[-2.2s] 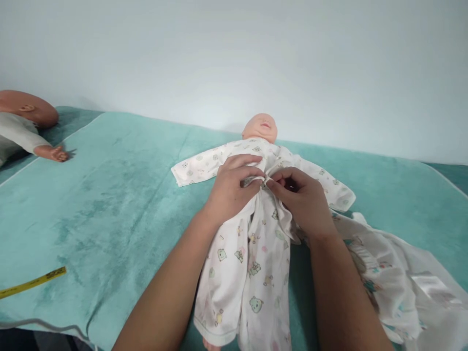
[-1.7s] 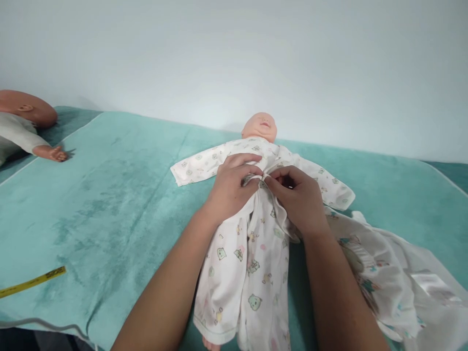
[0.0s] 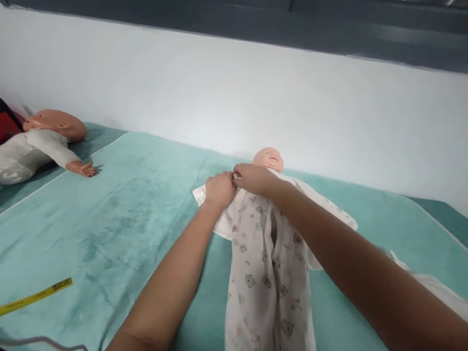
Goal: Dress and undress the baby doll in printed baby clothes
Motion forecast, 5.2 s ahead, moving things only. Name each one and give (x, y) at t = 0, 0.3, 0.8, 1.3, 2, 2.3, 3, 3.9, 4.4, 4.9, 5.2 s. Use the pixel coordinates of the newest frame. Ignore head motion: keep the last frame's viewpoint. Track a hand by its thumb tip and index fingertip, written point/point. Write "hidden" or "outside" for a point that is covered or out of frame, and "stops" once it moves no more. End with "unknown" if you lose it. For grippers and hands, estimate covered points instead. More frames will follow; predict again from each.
baby doll with white cloth body: (266, 205) (264, 203) (280, 212) (273, 217) (266, 210) (266, 210) (262, 207) (269, 219) (269, 219) (269, 219) (259, 209)
bear-print baby wrap top: (230, 210) (224, 206) (235, 211) (231, 211) (303, 219) (302, 221) (299, 218) (331, 248) stops
bear-print baby pants: (268, 268) (268, 268) (268, 268) (268, 268) (268, 268) (268, 268) (268, 268) (268, 268) (268, 268) (268, 268) (264, 280)
left hand: (232, 180)/(232, 179) (221, 179)/(226, 179) (213, 192)/(220, 186) (218, 198)/(218, 185) (204, 198)/(202, 187) (239, 198)/(243, 184) (298, 198)/(297, 197) (359, 344)/(375, 313) unknown
right hand: (237, 180)/(237, 180) (232, 190)/(236, 181) (257, 182)/(255, 176) (251, 187)/(247, 182) (324, 214)/(322, 200) (319, 208)/(317, 203) (335, 209)/(327, 207) unknown

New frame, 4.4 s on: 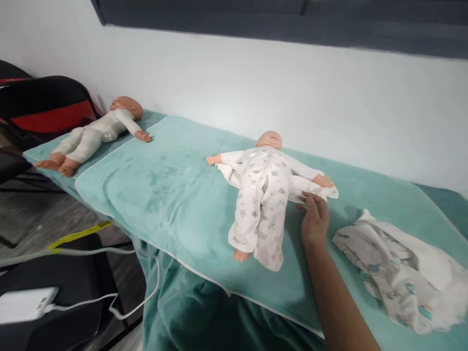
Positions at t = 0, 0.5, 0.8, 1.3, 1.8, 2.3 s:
bear-print baby pants: (261, 207) (261, 207) (256, 212) (257, 217) (253, 225) (251, 227)
right hand: (304, 198)/(299, 196) (296, 190)/(294, 186) (279, 165)/(282, 160) (282, 169)/(282, 173) (276, 197)/(282, 203) (273, 218)/(278, 220)

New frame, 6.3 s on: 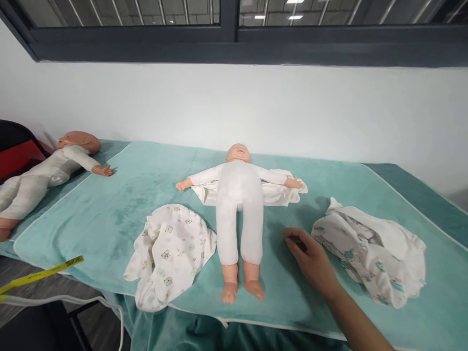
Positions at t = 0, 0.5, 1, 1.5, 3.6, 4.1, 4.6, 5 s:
baby doll with white cloth body: (239, 188) (242, 186) (205, 167) (161, 169) stops
white wrap top with teal print: (380, 237) (380, 237) (380, 237) (380, 237) (380, 237) (380, 237) (380, 237) (346, 244)
white baby pants with teal print: (366, 265) (366, 265) (366, 265) (366, 265) (366, 265) (358, 250) (237, 233) (229, 234)
right hand: (289, 240)/(284, 236) (243, 161)/(252, 156) (205, 139)/(210, 146) (177, 149)/(186, 152) (319, 318)/(302, 301) (371, 267)/(376, 254) (281, 258)/(275, 243) (346, 266)/(343, 254)

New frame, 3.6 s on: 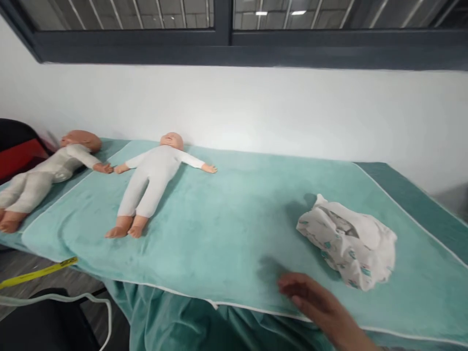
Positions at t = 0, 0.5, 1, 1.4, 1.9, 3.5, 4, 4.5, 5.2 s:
white wrap top with teal print: (358, 229) (358, 229) (358, 229) (325, 235) (253, 246) (245, 246) (233, 262) outside outside
white baby pants with teal print: (344, 253) (340, 243) (227, 225) (221, 227) (332, 261) (385, 257) (392, 286) stops
right hand: (295, 297)/(282, 285) (346, 255)/(353, 244) (262, 245)/(258, 233) (324, 255)/(324, 245) (256, 268)/(248, 236) (397, 271)/(383, 248) (294, 290)/(274, 263) (183, 323)/(178, 330) outside

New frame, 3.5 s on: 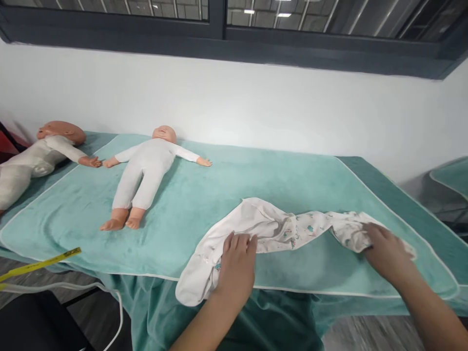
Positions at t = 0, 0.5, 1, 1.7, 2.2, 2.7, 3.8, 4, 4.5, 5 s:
white wrap top with teal print: (245, 229) (239, 236) (168, 329) (207, 336) (220, 217) (223, 193) (239, 191) (241, 188) (238, 185) (234, 188)
white baby pants with teal print: (362, 234) (370, 241) stops
left hand: (247, 257)/(257, 242) (245, 266)/(256, 271) (147, 305)/(148, 296) (188, 305)/(202, 291) (194, 184)/(200, 180) (207, 151)/(208, 155) (209, 162)/(199, 165) (210, 162)/(205, 162) (225, 195)/(225, 185) (181, 185)/(180, 183)
right hand: (371, 244)/(360, 226) (292, 257)/(275, 235) (197, 289)/(195, 293) (227, 350)/(233, 328) (257, 196)/(251, 191) (247, 181)/(246, 178) (273, 169)/(275, 166) (267, 165)/(268, 160) (239, 192)/(238, 182) (270, 215)/(270, 203)

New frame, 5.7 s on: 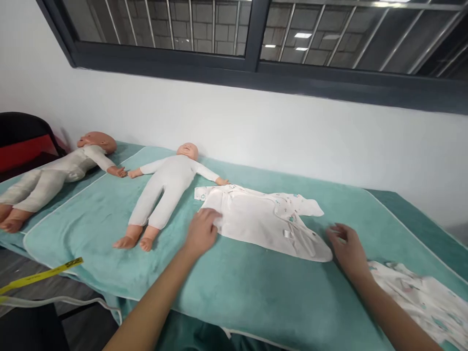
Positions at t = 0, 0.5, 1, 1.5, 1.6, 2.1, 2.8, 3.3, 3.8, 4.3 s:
baby doll with white cloth body: (172, 175) (172, 175) (171, 176) (178, 176) (180, 175) (253, 195) (273, 214) (276, 216) (275, 217) (279, 215)
white wrap top with teal print: (256, 217) (259, 220) (240, 222) (240, 222) (240, 222) (240, 222) (237, 221) (234, 222) (235, 219) (247, 207)
left hand: (211, 224)/(220, 215) (220, 235)/(224, 234) (170, 187)/(166, 180) (162, 174)/(168, 182) (164, 171)/(171, 176) (247, 202)/(242, 197) (237, 214)/(242, 211) (224, 196)/(220, 192) (217, 188)/(217, 188) (262, 189)/(261, 191)
right hand: (325, 232)/(330, 227) (324, 207)/(326, 205) (233, 175)/(234, 173) (180, 151)/(187, 158) (184, 151)/(190, 157) (255, 163)/(260, 162) (239, 204)/(240, 197) (247, 191)/(242, 185) (242, 193)/(244, 191) (253, 190)/(249, 191)

